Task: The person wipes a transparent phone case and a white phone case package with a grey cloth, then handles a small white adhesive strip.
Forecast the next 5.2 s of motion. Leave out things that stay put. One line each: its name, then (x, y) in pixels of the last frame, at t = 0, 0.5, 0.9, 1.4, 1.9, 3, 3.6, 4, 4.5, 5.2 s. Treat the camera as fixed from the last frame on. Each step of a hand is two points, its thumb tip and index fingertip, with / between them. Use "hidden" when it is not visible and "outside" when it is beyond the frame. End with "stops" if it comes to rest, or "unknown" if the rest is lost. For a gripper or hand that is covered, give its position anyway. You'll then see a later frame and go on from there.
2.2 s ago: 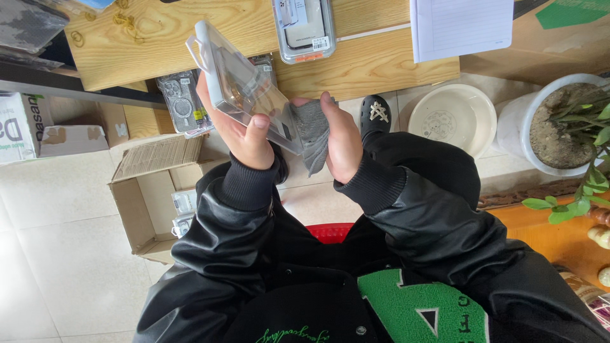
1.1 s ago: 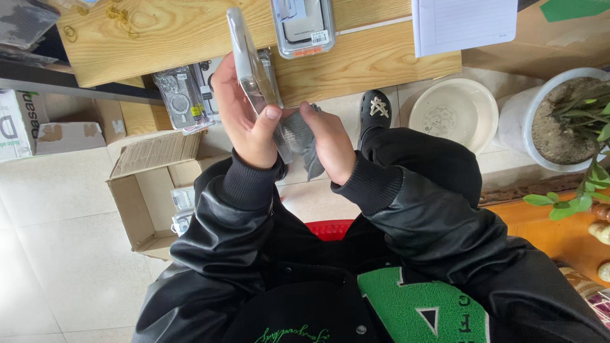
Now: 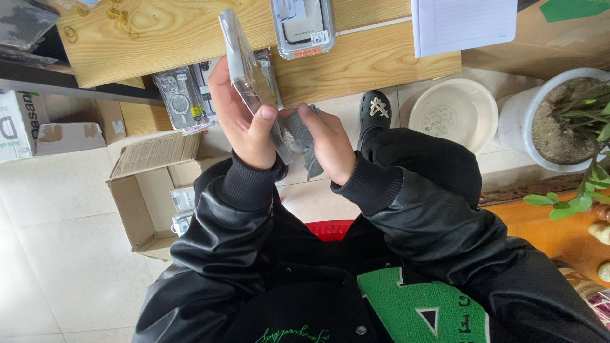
IRIS phone case package: (254, 83) (259, 80) (239, 86) (281, 104) (313, 141) (298, 131) outside outside outside outside
grey cloth: (300, 138) (304, 134) (287, 118) (302, 90) (346, 59) (340, 63) (384, 48) (383, 51) (318, 82) (375, 42)
small white plastic hang tab: (231, 45) (240, 48) (195, 34) (278, 43) (328, 77) hidden hidden hidden hidden hidden
left hand: (270, 115)/(236, 63) (281, 124)/(243, 64) (194, 91)/(232, 65) (258, 101)/(292, 72) (312, 120)/(340, 98) (281, 89)/(335, 108) (270, 30)/(255, 6) (308, 66)/(276, 6) (299, 60)/(293, 63) (306, 53)/(273, 21)
right hand: (300, 109)/(279, 119) (309, 103)/(283, 109) (265, 196)/(241, 159) (280, 159)/(264, 104) (356, 72)/(342, 29) (371, 58)/(331, 40) (436, 26)/(384, 17) (436, 25)/(386, 16) (333, 64)/(314, 57) (397, 27)/(385, 26)

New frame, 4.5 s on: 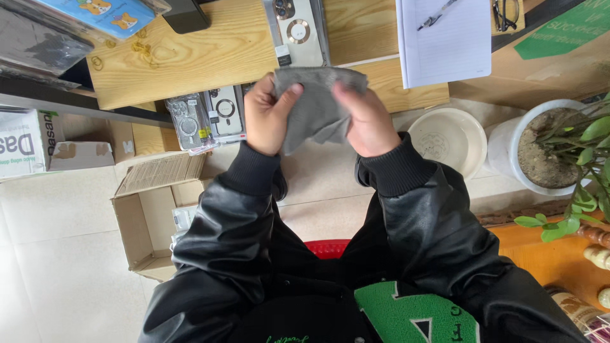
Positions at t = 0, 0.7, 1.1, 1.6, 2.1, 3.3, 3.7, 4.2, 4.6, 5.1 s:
IRIS phone case package: (298, 30) (296, 32) (297, 31) (285, 38) (331, 114) (282, 167) (300, 168) (303, 142) (298, 139) (299, 138)
grey cloth: (316, 107) (365, 75) (373, 46) (361, 42) stops
small white plastic hang tab: hidden hidden hidden hidden (341, 43) (298, 99) (311, 105) (306, 107) (308, 110) (317, 100)
left hand: (300, 88)/(295, 91) (307, 84)/(279, 57) (339, 80)/(294, 55) (317, 87)/(275, 60) (314, 163)/(318, 92) (258, 122)/(306, 87) (281, 156)/(315, 92) (320, 167)/(295, 91) (327, 163)/(305, 98) (315, 161)/(299, 89)
right hand: (329, 92)/(314, 86) (383, 64)/(374, 63) (401, 38)/(375, 26) (384, 47)/(393, 52) (345, 95)/(344, 54) (320, 118)/(305, 114) (340, 100)/(329, 110) (313, 124)/(313, 102) (311, 136)/(310, 103) (318, 118)/(318, 97)

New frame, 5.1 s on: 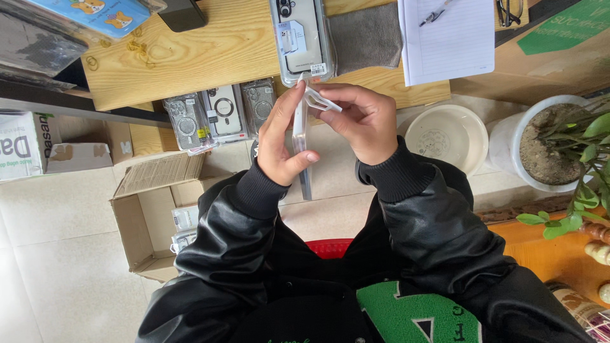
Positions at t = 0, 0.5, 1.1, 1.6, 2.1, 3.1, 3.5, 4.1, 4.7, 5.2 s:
IRIS phone case package: (302, 141) (283, 139) (275, 54) (279, 45) stops
grey cloth: (365, 39) (365, 39) (365, 39) (365, 39) (365, 39) (371, 59) (304, 90) (290, 101) (308, 109) (309, 104)
small white plastic hang tab: (320, 100) (325, 100) (330, 94) (326, 82) (298, 95) (295, 101) (304, 105) (297, 100) (288, 95) (294, 98)
left hand: (319, 164)/(301, 89) (256, 134)/(260, 71) (246, 72)/(237, 70) (276, 86)/(253, 66) (312, 111)/(299, 83) (293, 106)/(294, 88) (312, 115)/(308, 102) (315, 121)/(306, 124) (293, 104)/(285, 93) (306, 114)/(295, 110)
right hand: (321, 118)/(321, 97) (331, 114)/(338, 104) (341, 117)/(349, 99) (333, 98)/(340, 85) (312, 105)/(311, 104) (376, 51)/(390, 44) (310, 121)/(313, 93) (305, 124)/(296, 93) (318, 109)/(305, 108) (313, 102)/(304, 112)

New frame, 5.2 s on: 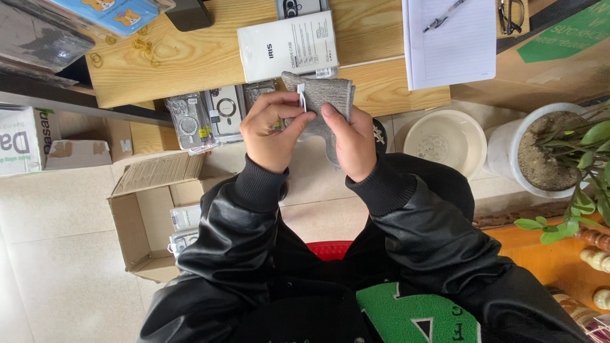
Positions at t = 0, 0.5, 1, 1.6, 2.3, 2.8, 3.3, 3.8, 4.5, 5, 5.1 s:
grey cloth: (322, 105) (334, 109) (332, 118) (336, 116) (338, 117) (334, 114) stops
small white plastic hang tab: (302, 99) (298, 99) (310, 105) (315, 118) (316, 120) (314, 117) (318, 116) (316, 117) stops
left hand: (313, 116)/(303, 111) (298, 108)/(290, 114) (319, 128)/(300, 117) (329, 137)/(306, 105) (328, 139)/(307, 110) (324, 134)/(305, 104) (328, 133)/(312, 103) (324, 135)/(308, 105) (324, 131)/(309, 106) stops
right hand: (323, 103)/(313, 113) (345, 96)/(342, 105) (317, 118)/(327, 122) (329, 116)/(337, 122) (327, 123)/(339, 126) (325, 117)/(334, 121) (331, 118)/(337, 123) (321, 120)/(330, 119) (325, 117)/(333, 122) (322, 116)/(330, 117) (323, 113)/(334, 115)

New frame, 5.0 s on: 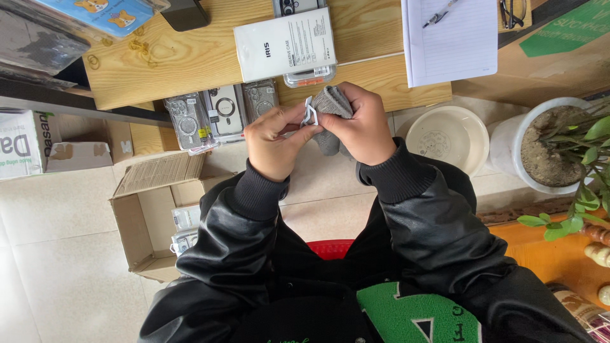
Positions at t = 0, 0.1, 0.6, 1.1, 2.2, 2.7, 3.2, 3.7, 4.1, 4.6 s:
grey cloth: (330, 112) (331, 111) (326, 114) (336, 108) (341, 110) (343, 116) (329, 121) (332, 118) (332, 120) (339, 111)
small white plastic hang tab: (310, 112) (311, 112) (309, 115) (316, 111) (323, 126) (305, 112) (300, 107) (300, 108) (297, 106) (320, 110)
left hand: (319, 131)/(305, 108) (319, 130)/(306, 108) (314, 130)/(304, 112) (324, 128)/(309, 112) (329, 145)/(330, 128) (301, 116)/(303, 114) (299, 113)/(303, 100) (297, 112)/(300, 101) (294, 111)/(297, 102) (314, 126)/(309, 126)
right hand: (319, 115)/(326, 116) (320, 112)/(331, 114) (312, 118)/(316, 114) (325, 109)/(341, 109) (327, 112)/(339, 111) (329, 116)/(340, 119) (323, 113)/(322, 105) (323, 111)/(327, 100) (321, 118)/(323, 97) (330, 100)/(342, 94)

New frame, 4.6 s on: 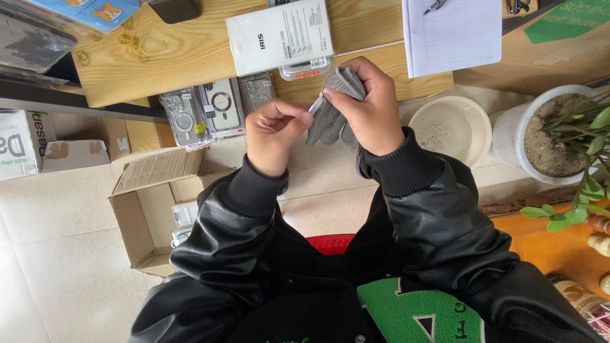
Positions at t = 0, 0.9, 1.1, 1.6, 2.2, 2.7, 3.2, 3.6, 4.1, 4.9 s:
grey cloth: (336, 105) (335, 105) (324, 117) (320, 112) (318, 113) (316, 116) stops
small white plastic hang tab: (316, 104) (317, 108) (306, 97) (292, 97) stops
left hand: (311, 121)/(305, 121) (323, 131)/(316, 113) (316, 123)/(295, 91) (312, 118)/(294, 93) (307, 114)/(284, 99) (312, 114)/(288, 101) (313, 114)/(290, 99) (314, 112)/(287, 92) (312, 111)/(291, 94) (310, 109)/(293, 92)
right hand: (327, 93)/(339, 87) (319, 92)/(331, 92) (311, 102)/(318, 100) (308, 106)/(316, 110) (303, 103)/(317, 116) (302, 106)/(312, 119) (308, 108)/(313, 118) (305, 106)/(316, 119) (305, 106)/(317, 116) (304, 109)/(309, 114)

